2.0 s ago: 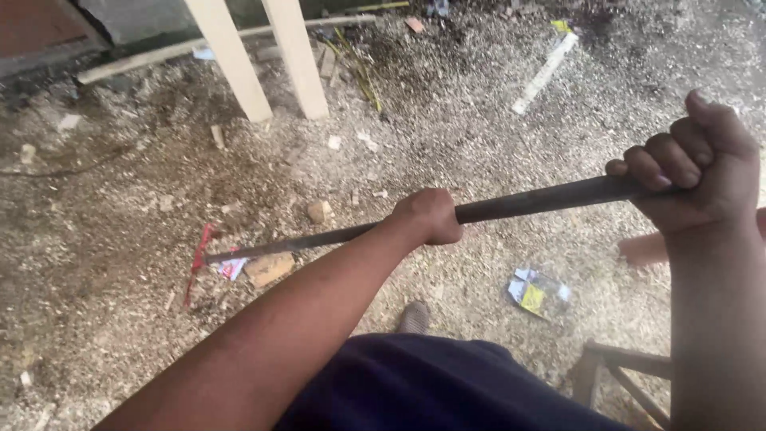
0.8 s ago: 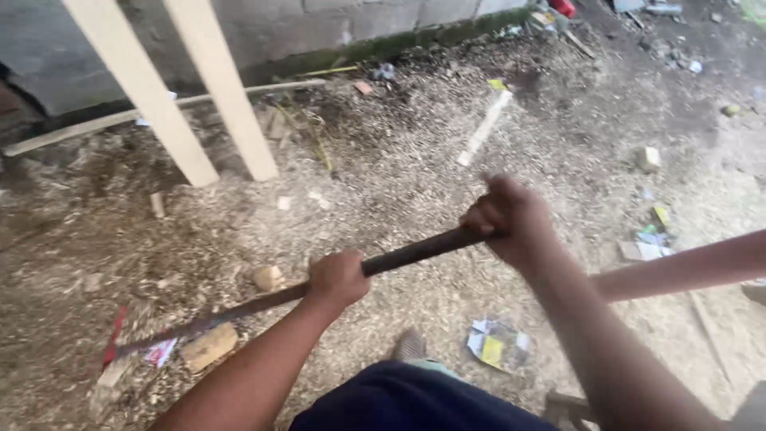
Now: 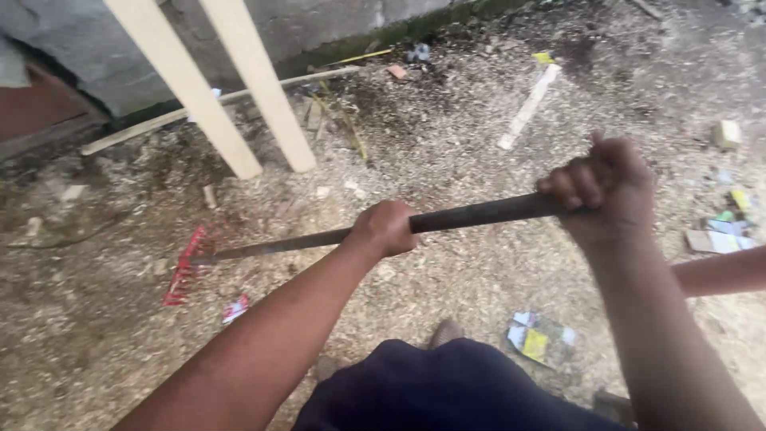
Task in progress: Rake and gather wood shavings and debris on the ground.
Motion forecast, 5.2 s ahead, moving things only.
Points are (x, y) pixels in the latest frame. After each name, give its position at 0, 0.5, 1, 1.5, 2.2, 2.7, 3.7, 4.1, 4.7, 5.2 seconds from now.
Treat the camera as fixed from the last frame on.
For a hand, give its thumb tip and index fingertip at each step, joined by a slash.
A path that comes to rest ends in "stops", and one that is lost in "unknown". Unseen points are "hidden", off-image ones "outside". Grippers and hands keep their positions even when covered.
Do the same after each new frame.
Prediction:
red-headed rake: (347, 236) (273, 297) (517, 189) (634, 126) (557, 97) (654, 151) (400, 36) (429, 14) (399, 33) (437, 29)
tan wood block: (249, 327) (247, 322) (414, 252) hidden hidden hidden hidden hidden hidden hidden
bent yellow strip: (353, 132) (353, 132) (353, 132) (353, 132) (353, 132) (543, 18) (399, 11) outside (397, 12) outside
left hand: (410, 235)/(410, 232) (339, 279)/(336, 285) (560, 184)/(559, 181) (674, 151)/(666, 158) (575, 151)/(576, 148) (732, 203)/(718, 202) (413, 84)/(416, 81) (456, 65)/(457, 68) (408, 84)/(412, 84) (454, 84)/(454, 86)
right hand: (602, 136)/(608, 168) (418, 179)/(435, 202) outside outside (694, 127)/(670, 126) outside (442, 85)/(438, 78) (485, 39)/(484, 50) (428, 73)/(431, 72) (496, 51)/(495, 60)

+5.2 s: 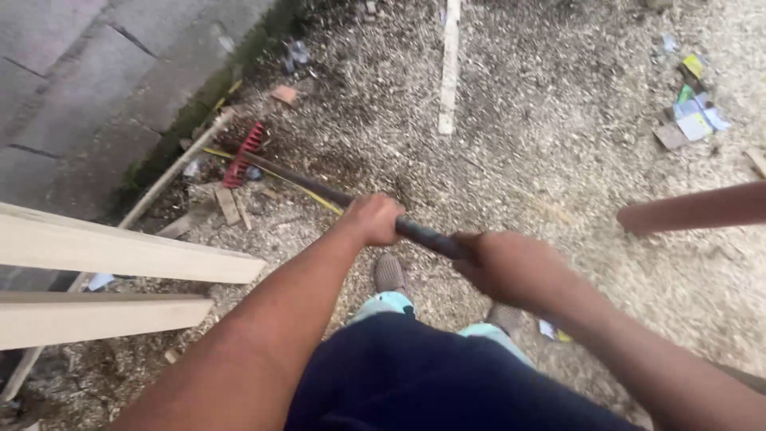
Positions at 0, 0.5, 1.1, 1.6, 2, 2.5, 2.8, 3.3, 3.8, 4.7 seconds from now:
red-headed rake: (335, 198) (264, 206) (312, 206) (328, 210) (297, 209) (382, 238) (389, 214) (327, 147) (440, 221) (378, 181)
bent yellow strip: (281, 180) (228, 184) (228, 184) (228, 184) (228, 184) (267, 191) (267, 149) (276, 156) stops
orange tile piece: (285, 93) (285, 93) (285, 93) (285, 93) (285, 93) (285, 93) (285, 93) (285, 93) (344, 129) (350, 131)
flat tapered wood plank: hidden hidden hidden hidden hidden hidden hidden (256, 106) (308, 103) (307, 135)
short wood offcut: hidden hidden hidden hidden hidden hidden hidden hidden (267, 120) (268, 150)
left hand: (392, 236)/(389, 226) (327, 238)/(323, 221) (376, 238)/(378, 235) (389, 247)/(390, 244) (349, 262)/(343, 231) (438, 266)/(446, 259) (445, 260)/(451, 257) (362, 211)/(367, 185) (493, 274)/(484, 268) (415, 227)/(424, 212)
right hand: (454, 262)/(449, 248) (378, 259)/(378, 241) (425, 255)/(436, 257) (452, 278)/(472, 285) (388, 260)/(404, 256) (530, 321)/(551, 331) (542, 311)/(572, 334) (402, 213)/(392, 192) (610, 351)/(593, 317) (490, 270)/(476, 249)

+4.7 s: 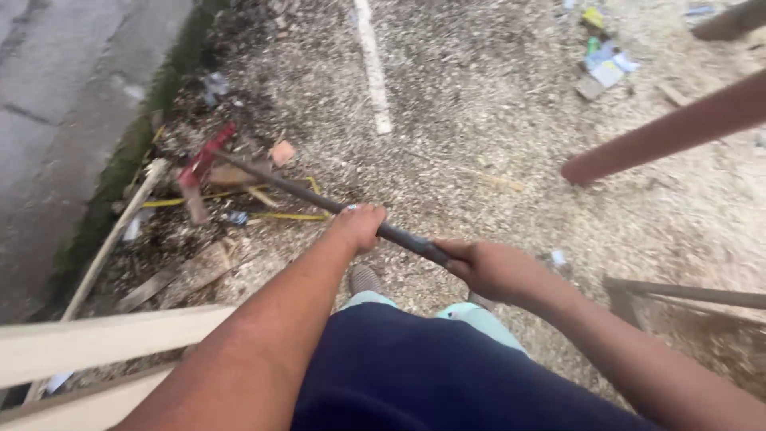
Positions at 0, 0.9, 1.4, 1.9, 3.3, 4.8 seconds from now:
red-headed rake: (323, 204) (257, 210) (392, 198) (411, 217) (422, 204) (478, 254)
orange tile piece: (283, 152) (283, 152) (283, 152) (283, 152) (283, 152) (342, 156)
flat tapered wood plank: (239, 175) (256, 198) (313, 192) (347, 196) (367, 180) (391, 181)
short wood offcut: (195, 204) (206, 207) (244, 212) (267, 215) (285, 207) (311, 222)
left hand: (375, 237)/(381, 220) (321, 236)/(315, 218) (471, 217)/(473, 192) (483, 250)/(477, 242) (512, 244)/(494, 232) (557, 301)/(539, 287)
right hand: (446, 267)/(431, 249) (376, 243)/(360, 225) (570, 224)/(558, 215) (603, 268)/(615, 273) (714, 197)/(716, 253) (725, 345)/(754, 364)

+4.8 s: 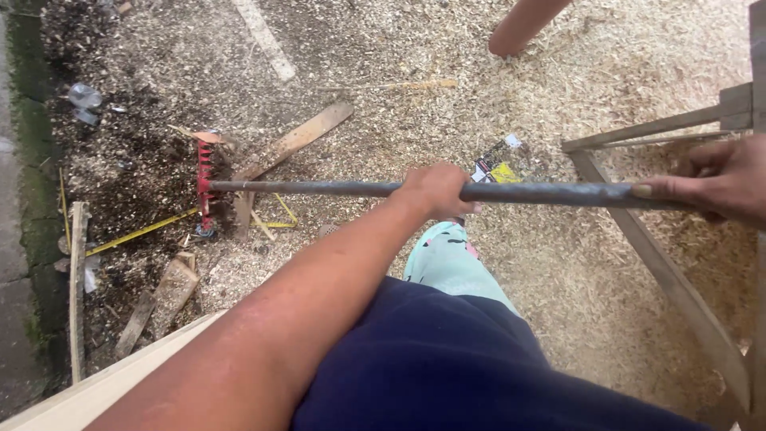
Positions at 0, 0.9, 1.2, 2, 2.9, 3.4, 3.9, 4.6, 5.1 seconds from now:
red-headed rake: (389, 189) (148, 176) (200, 173) (141, 201) (295, 208) (212, 201) (130, 173) (277, 183) (186, 167)
orange tile piece: (209, 136) (182, 141) stops
dark pipe fitting: hidden hidden (76, 124) (116, 133) stops
clear plastic cup: (84, 96) (84, 96) (66, 90) (60, 91) stops
left hand: (478, 210)/(461, 199) (248, 213)/(245, 182) (280, 194)/(275, 177) (228, 227)/(228, 215) (377, 231)/(365, 220) (297, 228)/(293, 217) (231, 197)/(233, 181) (388, 218)/(375, 206) (282, 204)/(287, 195)
right hand: (652, 191)/(684, 198) (250, 208)/(235, 195) (322, 201)/(303, 188) (264, 240)/(249, 218) (473, 238)/(489, 235) (375, 246)/(412, 246) (254, 194)/(254, 188) (473, 209)/(497, 211) (352, 218)/(375, 213)

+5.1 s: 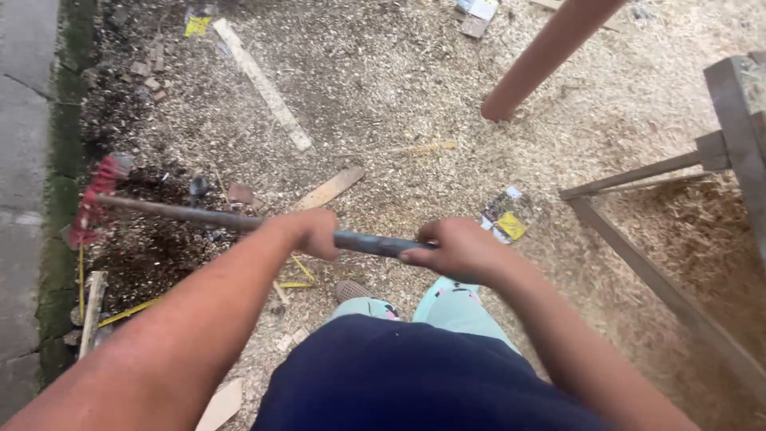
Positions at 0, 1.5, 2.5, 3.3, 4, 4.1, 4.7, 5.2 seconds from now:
red-headed rake: (251, 224) (277, 259) (184, 301) (160, 340) (205, 326) (179, 328) (223, 283) (292, 198)
bent yellow strip: (129, 312) (129, 312) (129, 312) (129, 312) (129, 312) (129, 312) (129, 312) (108, 286)
long thin wooden slat: (90, 323) (90, 323) outside outside outside outside outside (166, 350)
dark pipe fitting: (199, 189) (199, 189) (199, 189) (199, 189) (199, 189) (199, 189) (199, 189) (121, 227)
left hand: (327, 254)/(329, 247) (360, 266)/(357, 260) (266, 304)/(258, 283) (236, 342)/(225, 320) (288, 316)/(289, 318) (260, 319)/(265, 316) (291, 276)/(278, 255) (351, 184)/(365, 166)
right hand: (405, 260)/(421, 256) (478, 264)/(510, 262) (329, 282)/(358, 289) (284, 323)/(303, 316) (342, 315)/(385, 311) (309, 315)/(355, 311) (344, 250)/(397, 255) (509, 168)/(548, 180)

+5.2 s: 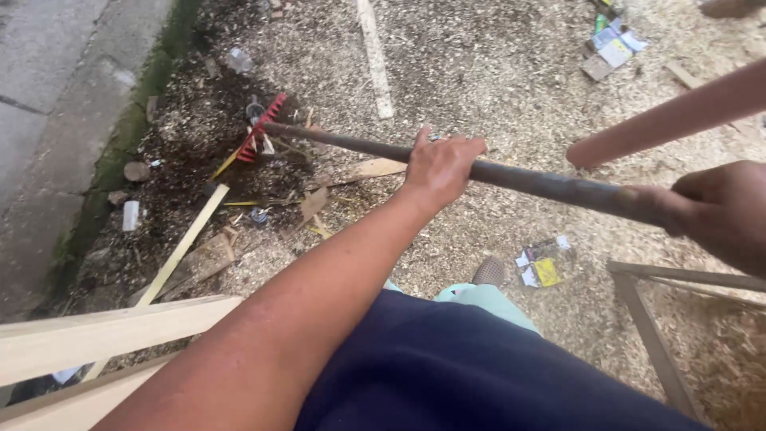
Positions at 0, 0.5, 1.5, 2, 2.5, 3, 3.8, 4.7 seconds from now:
red-headed rake: (401, 153) (460, 158) (384, 152) (443, 163) (521, 170) (658, 181) (512, 40) outside
bent yellow strip: (233, 159) (335, 90) (293, 86) (351, 54) (543, 98) (721, 119) outside outside
dark pipe fitting: (255, 114) (287, 87) (287, 123) (274, 133) stops
clear plastic cup: (239, 60) (239, 60) (253, 65) (275, 95) (259, 102) stops
left hand: (458, 164)/(479, 153) (510, 199)/(510, 188) (412, 200)/(420, 192) (483, 220)/(480, 218) (551, 229)/(530, 211) (736, 203)/(696, 190) (501, 73)/(486, 76) outside
right hand: (634, 211)/(666, 239) (642, 278)/(689, 301) (487, 249)/(518, 281) (599, 299)/(621, 330) (713, 304)/(742, 339) unknown

